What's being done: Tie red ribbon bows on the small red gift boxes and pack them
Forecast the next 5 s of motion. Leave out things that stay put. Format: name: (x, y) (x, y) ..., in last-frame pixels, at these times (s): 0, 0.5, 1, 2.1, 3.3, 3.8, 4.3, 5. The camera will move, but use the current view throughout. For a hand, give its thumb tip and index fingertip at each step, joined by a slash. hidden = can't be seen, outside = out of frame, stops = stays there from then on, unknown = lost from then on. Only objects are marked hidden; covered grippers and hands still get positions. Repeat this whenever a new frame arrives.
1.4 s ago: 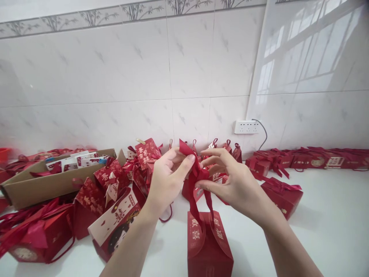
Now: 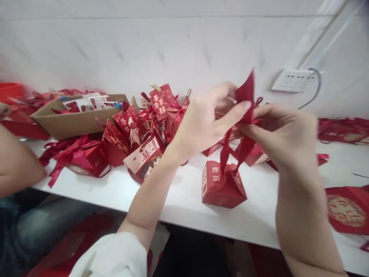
red satin ribbon: (243, 127) (238, 146) (226, 168) (221, 175) (213, 184) (204, 180) (206, 177) (207, 182)
left hand: (248, 106)/(245, 108) (206, 134)/(203, 131) (174, 159)/(170, 159) (206, 172)/(199, 181) (192, 182)/(183, 192) (197, 189)/(197, 177) (201, 183)/(196, 184) (209, 188)/(204, 196)
right hand: (238, 125)/(241, 122) (299, 141)/(286, 140) (300, 178)/(306, 176) (238, 177)/(235, 187) (240, 188)/(236, 198) (212, 175)/(202, 177) (213, 177)/(203, 177) (211, 177)/(205, 177)

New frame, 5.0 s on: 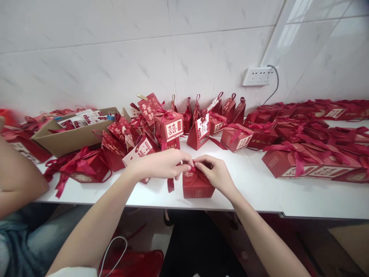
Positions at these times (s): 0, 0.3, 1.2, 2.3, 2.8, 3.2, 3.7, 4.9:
left hand: (192, 169)/(190, 176) (193, 156)/(197, 161) (195, 172)/(195, 173) (193, 164)/(194, 174) (186, 171)/(185, 173) (183, 173)/(182, 175) (186, 169)/(183, 178) (181, 171)/(182, 178)
right hand: (195, 163)/(192, 164) (196, 164)/(192, 166) (196, 164)/(195, 165) (199, 169)/(199, 173) (208, 172)/(207, 176) (212, 167)/(211, 171) (203, 167)/(205, 176) (208, 167)/(208, 177)

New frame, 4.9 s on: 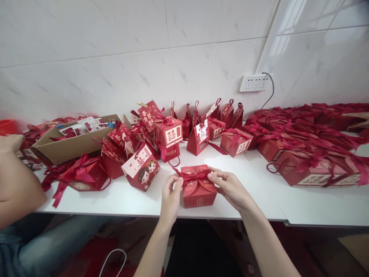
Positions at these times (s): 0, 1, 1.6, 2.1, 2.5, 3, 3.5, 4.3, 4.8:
small red gift box: (198, 188) (198, 186) (201, 188) (201, 188) (203, 190) (204, 191) (207, 187) (200, 189) (199, 191)
red satin ribbon: (196, 176) (196, 177) (196, 178) (196, 178) (208, 178) (208, 177) (205, 175) (198, 182) (197, 183)
left hand: (180, 176)/(182, 184) (179, 181)/(179, 190) (182, 181)/(182, 190) (182, 183)/(176, 170) (185, 184)/(203, 181) (199, 179)/(202, 180) (199, 180)/(205, 175) (178, 177)/(174, 183) (187, 165)/(186, 171)
right hand: (207, 172)/(208, 182) (210, 173)/(214, 182) (204, 162)/(206, 163) (188, 170)/(194, 176) (208, 154)/(211, 163) (209, 160)/(219, 171) (214, 154)/(217, 168) (211, 175)/(215, 186) (210, 179)/(216, 187)

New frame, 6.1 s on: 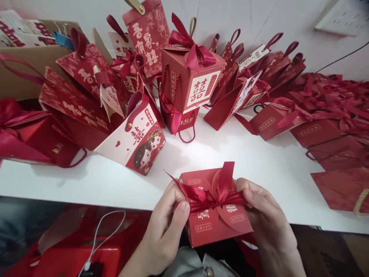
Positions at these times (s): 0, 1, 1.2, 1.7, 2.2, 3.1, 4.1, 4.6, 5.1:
small red gift box: (214, 208) (208, 199) (198, 196) (209, 191) (203, 191) (210, 198) (212, 197) (209, 196) (206, 199)
red satin ribbon: (212, 199) (212, 189) (198, 186) (211, 181) (203, 192) (207, 188) (217, 182) (213, 181) (200, 187)
left hand: (184, 200)/(187, 215) (194, 192)/(192, 182) (184, 223)/(167, 219) (183, 195)/(175, 186) (197, 208)/(188, 228) (171, 186)/(164, 189) (211, 179)/(209, 178) (209, 179)/(207, 179) (207, 183)/(207, 180)
right hand: (243, 186)/(252, 206) (274, 198)/(253, 188) (242, 172)/(222, 171) (257, 214)/(249, 206) (201, 211)/(201, 169) (261, 163)/(234, 160) unknown

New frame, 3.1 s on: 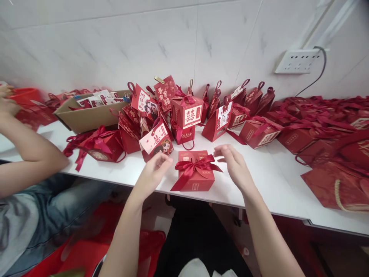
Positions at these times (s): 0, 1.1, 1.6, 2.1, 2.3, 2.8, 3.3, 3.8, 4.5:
left hand: (171, 160)/(169, 167) (194, 159)/(194, 161) (193, 159)/(193, 162) (191, 161)/(193, 161) (192, 162)/(192, 160) (195, 164)/(193, 163) (195, 165)/(192, 163) (178, 159)/(173, 164) (193, 165)/(197, 164)

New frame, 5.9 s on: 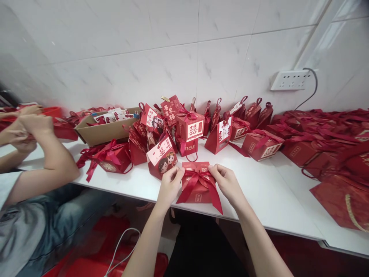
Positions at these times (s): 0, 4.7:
small red gift box: (197, 184) (138, 175)
red satin ribbon: (198, 177) (143, 170)
left hand: (184, 168)/(178, 180) (142, 188)/(118, 178)

